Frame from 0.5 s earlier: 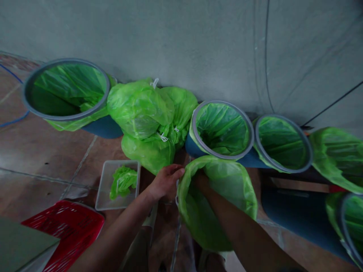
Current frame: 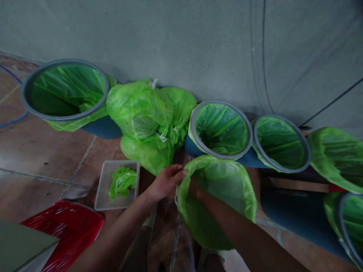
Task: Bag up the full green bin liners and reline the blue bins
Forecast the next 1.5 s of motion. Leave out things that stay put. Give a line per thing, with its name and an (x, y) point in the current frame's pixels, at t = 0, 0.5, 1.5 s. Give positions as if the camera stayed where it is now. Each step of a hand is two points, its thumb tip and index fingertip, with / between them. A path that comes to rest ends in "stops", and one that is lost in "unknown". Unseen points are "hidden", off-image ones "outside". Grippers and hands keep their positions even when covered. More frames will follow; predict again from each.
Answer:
green bin liner fitted over a bin: (216, 202) (214, 205) (200, 210)
left hand: (187, 173)/(189, 172) (180, 185)/(186, 177) (183, 169)/(188, 162)

